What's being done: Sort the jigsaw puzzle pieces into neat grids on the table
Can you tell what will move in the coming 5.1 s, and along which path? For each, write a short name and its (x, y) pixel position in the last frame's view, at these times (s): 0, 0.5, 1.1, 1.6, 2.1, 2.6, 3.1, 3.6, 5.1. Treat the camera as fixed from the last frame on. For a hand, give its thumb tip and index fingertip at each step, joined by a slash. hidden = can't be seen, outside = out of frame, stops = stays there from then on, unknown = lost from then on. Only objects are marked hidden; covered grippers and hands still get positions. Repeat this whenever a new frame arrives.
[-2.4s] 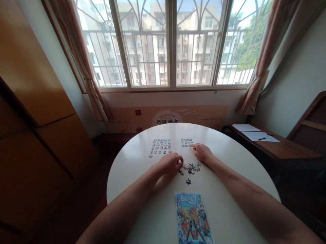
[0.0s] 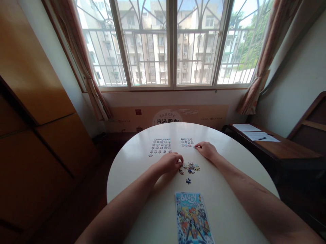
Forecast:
brownish puzzle piece: (181, 165) (181, 165) (181, 165) (181, 157) (182, 154) (183, 150) stops
left hand: (180, 164)/(183, 164) (180, 163)/(183, 163) (176, 162)/(182, 165) (175, 155)/(181, 154) (173, 156)/(178, 159) (174, 158)/(180, 161) (174, 158)/(180, 161) (174, 158)/(180, 161) (182, 161)/(185, 155)
right hand: (196, 147)/(195, 147) (196, 147)/(194, 145) (189, 156)/(190, 157) (189, 154)/(186, 154) (190, 154)/(183, 155) (190, 152)/(184, 151) (191, 152)/(184, 150) (190, 152)/(184, 149) (187, 157)/(185, 156)

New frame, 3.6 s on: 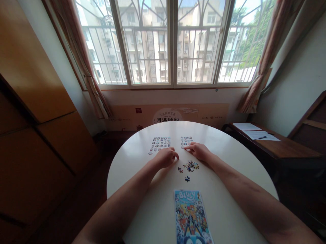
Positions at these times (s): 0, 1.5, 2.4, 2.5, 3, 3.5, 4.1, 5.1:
small multicolored puzzle piece: hidden (181, 156) (188, 149) stops
pinkish puzzle piece: hidden hidden hidden hidden hidden (190, 161) (189, 161) (195, 150)
dark red and yellow puzzle piece: (180, 169) (180, 169) (180, 169) (180, 169) (180, 169) (180, 169) (180, 171) (178, 160)
left hand: (173, 157)/(179, 159) (181, 159)/(184, 153) (178, 158)/(182, 156) (179, 158)/(182, 158) (179, 158)/(182, 158) (177, 163)/(182, 164) (180, 172)/(182, 170) (177, 159)/(180, 159)
right hand: (189, 150)/(184, 148) (186, 155)/(184, 154) (191, 149)/(188, 149) (190, 149)/(187, 149) (190, 149)/(187, 148) (191, 158)/(190, 157) (193, 162)/(190, 161) (198, 151)/(196, 150)

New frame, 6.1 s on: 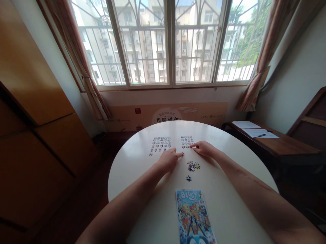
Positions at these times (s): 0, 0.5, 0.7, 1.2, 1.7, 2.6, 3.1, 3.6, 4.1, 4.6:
dark blue puzzle piece: (189, 178) (189, 178) (189, 178) (189, 178) (189, 178) (180, 166) (180, 163) (182, 159) stops
light greenish puzzle piece: hidden hidden hidden hidden (196, 161) (199, 153) (197, 151) (196, 148) (195, 146) (194, 146)
left hand: (177, 158)/(184, 154) (178, 157)/(183, 155) (178, 156)/(182, 154) (179, 156)/(184, 153) (186, 168)/(183, 167) (177, 165)/(179, 166) (178, 161)/(178, 164) (180, 161)/(179, 163) stops
right hand: (195, 149)/(190, 147) (195, 149)/(191, 147) (194, 148)/(190, 148) (195, 148)/(192, 148) (196, 162)/(198, 160) (200, 153)/(200, 152) (200, 153)/(197, 153) (199, 148)/(195, 146) (197, 147)/(194, 147) (195, 147)/(192, 147)

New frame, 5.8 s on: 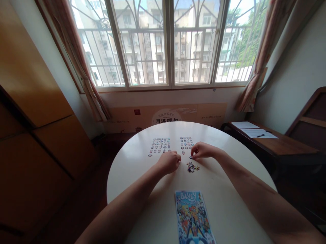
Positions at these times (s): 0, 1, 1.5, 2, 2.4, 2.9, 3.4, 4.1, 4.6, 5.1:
gray patterned puzzle piece: hidden hidden (191, 161) (194, 156) stops
left hand: (178, 162)/(181, 163) (182, 166)/(188, 168) (183, 170)/(190, 173) (184, 173)/(192, 173) (186, 173)/(188, 170) stops

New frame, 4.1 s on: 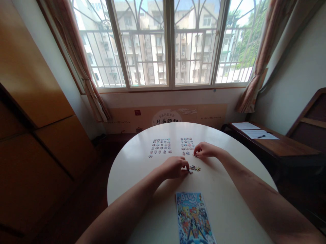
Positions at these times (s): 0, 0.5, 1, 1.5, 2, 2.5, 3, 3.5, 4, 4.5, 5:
dark patterned puzzle piece: hidden hidden hidden hidden hidden hidden hidden (193, 168) (192, 167) (192, 168) (199, 158)
right hand: (198, 155)/(194, 156) (198, 155)/(194, 156) (198, 155)/(194, 156) (197, 155)/(194, 156) (196, 155)/(193, 156) (196, 157)/(194, 156) (194, 156)/(193, 154) (194, 155)/(193, 153) (194, 169)/(192, 165) (195, 170)/(194, 167) (200, 157)/(198, 156)

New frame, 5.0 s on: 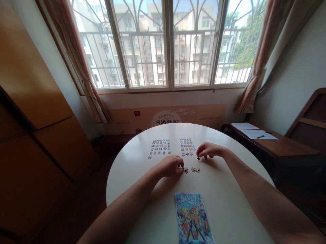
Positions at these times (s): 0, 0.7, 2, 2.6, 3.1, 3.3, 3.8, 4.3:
blue-gray puzzle piece: hidden hidden (183, 156) (205, 149) (206, 149) (204, 147) (199, 143) (193, 137)
left hand: (181, 170)/(183, 168) (181, 169)/(182, 167) (181, 159)/(181, 157) (182, 164)/(183, 164) (183, 163)/(183, 158) (184, 163)/(184, 155) (185, 162)/(184, 153) (185, 160)/(185, 152)
right hand: (199, 157)/(197, 156) (197, 155)/(195, 155) (185, 155)/(186, 156) (205, 147)/(203, 146) (206, 151)/(205, 151) (204, 149)/(203, 149) (201, 145)/(198, 144) (194, 136)/(194, 137)

